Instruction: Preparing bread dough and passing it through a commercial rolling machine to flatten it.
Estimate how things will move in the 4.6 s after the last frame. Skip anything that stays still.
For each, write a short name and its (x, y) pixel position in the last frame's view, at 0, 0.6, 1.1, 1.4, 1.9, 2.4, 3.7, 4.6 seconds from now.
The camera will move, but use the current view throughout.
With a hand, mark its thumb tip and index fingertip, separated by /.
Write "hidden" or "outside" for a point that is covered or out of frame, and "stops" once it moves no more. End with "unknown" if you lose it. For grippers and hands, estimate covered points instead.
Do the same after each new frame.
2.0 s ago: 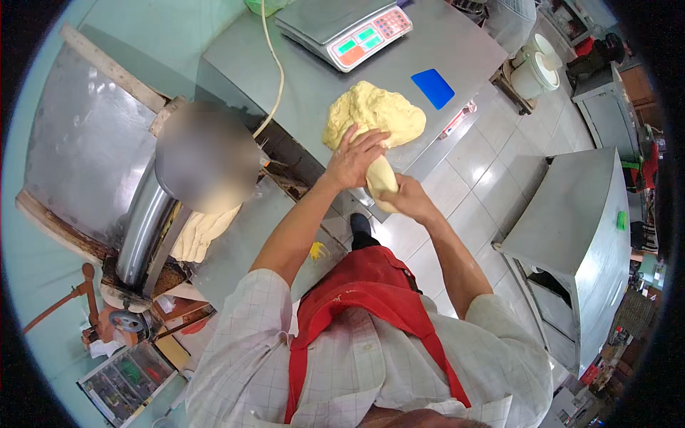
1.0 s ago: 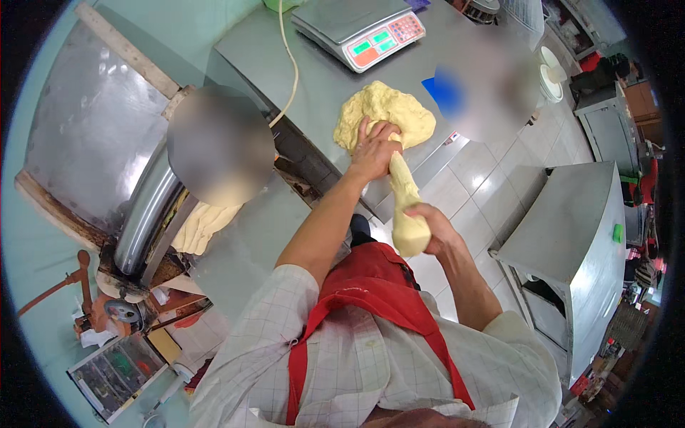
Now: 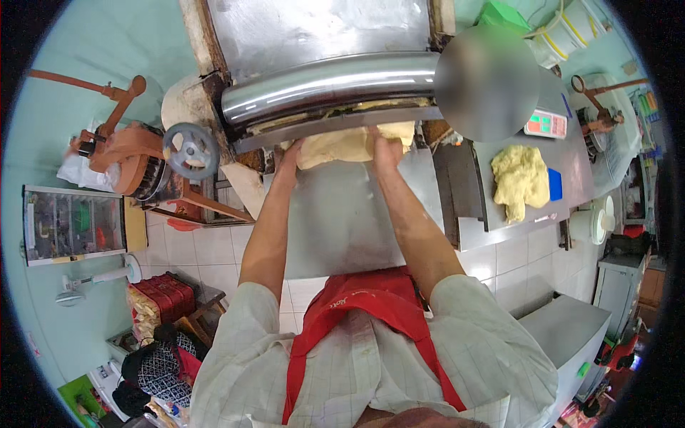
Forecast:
long folded dough sheet: (342, 147) (363, 181) (319, 118) (322, 18) (303, 21) (312, 26) (317, 33) (329, 143)
left hand: (299, 141)/(277, 149) (346, 223)/(338, 206) (238, 197)/(241, 148) (206, 141)/(157, 126) (190, 127)/(174, 122) (191, 130)/(174, 123) (192, 126)/(176, 123) (193, 119)/(179, 118)
right hand: (371, 127)/(380, 132) (399, 145)/(389, 138) outside outside outside outside outside (287, 48)/(302, 0)

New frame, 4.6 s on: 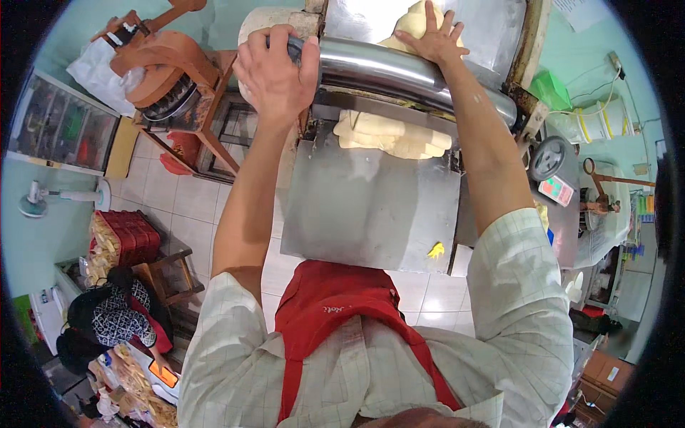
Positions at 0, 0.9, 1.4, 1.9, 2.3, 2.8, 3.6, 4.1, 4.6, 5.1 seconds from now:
long folded dough sheet: (393, 135) (379, 146) (390, 161) (481, 203) (448, 30) (432, 20) (423, 28) (422, 30) (418, 33) (392, 136)
left hand: (314, 40)/(296, 32) (334, 121)/(335, 124) (376, 166)/(373, 155) (384, 249)/(394, 245) (384, 77)/(359, 39) (302, 44)/(284, 29) stops
right hand: (397, 34)/(428, 4) (402, 154)/(405, 159) (423, 140)/(417, 141) (526, 160)/(523, 146) outside outside outside outside outside (408, 8)/outside

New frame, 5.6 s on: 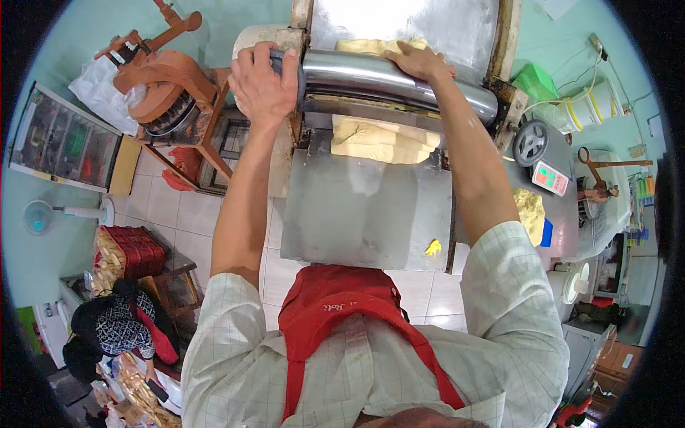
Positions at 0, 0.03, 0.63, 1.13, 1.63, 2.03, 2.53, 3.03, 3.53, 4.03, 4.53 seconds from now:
long folded dough sheet: (383, 140) (383, 140) (375, 153) (367, 166) (439, 200) (417, 35) (405, 27) (408, 33) (411, 36) (411, 38) (378, 140)
left hand: (292, 53)/(274, 46) (291, 53)/(273, 46) (332, 145)/(327, 132) (364, 165)/(364, 161) (376, 258)/(393, 200) (384, 85)/(353, 61) (296, 57)/(284, 45) (299, 56)/(288, 47) (299, 57)/(287, 48) (299, 55)/(288, 46) (301, 52)/(292, 48)
right hand: (386, 56)/(404, 39) (389, 57)/(404, 42) (394, 158)/(398, 161) (407, 145)/(404, 152) (484, 159)/(480, 143) outside outside outside outside outside (379, 19)/outside

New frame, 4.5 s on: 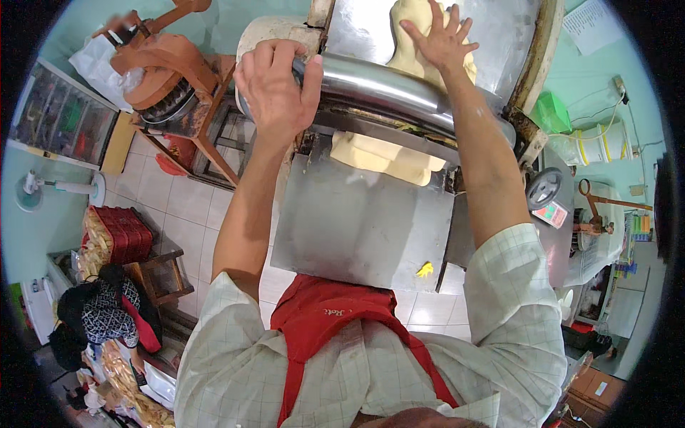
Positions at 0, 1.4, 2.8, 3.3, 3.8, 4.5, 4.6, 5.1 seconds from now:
long folded dough sheet: (387, 156) (381, 168) (522, 113) (434, 38) (433, 45) (434, 47) (434, 48) (417, 99)
left hand: (321, 57)/(310, 50) (318, 119)/(332, 127) (401, 136)/(386, 102) (306, 71)/(296, 48) (307, 67)/(292, 47) stops
right hand: (409, 26)/(439, 3) (396, 160)/(394, 171) (544, 45)/(553, 60) outside outside unknown

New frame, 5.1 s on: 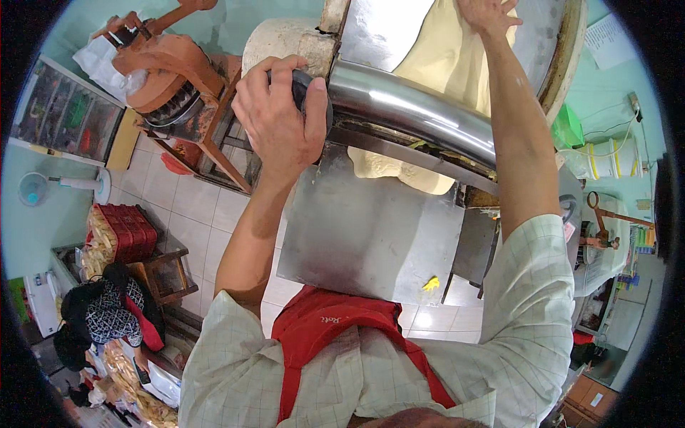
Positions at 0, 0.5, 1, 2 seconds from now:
long folded dough sheet: (431, 111) (407, 170) (407, 170) (413, 190)
left hand: (316, 80)/(302, 58) (321, 76)/(308, 58) (322, 74)/(303, 52) (357, 161)/(353, 138)

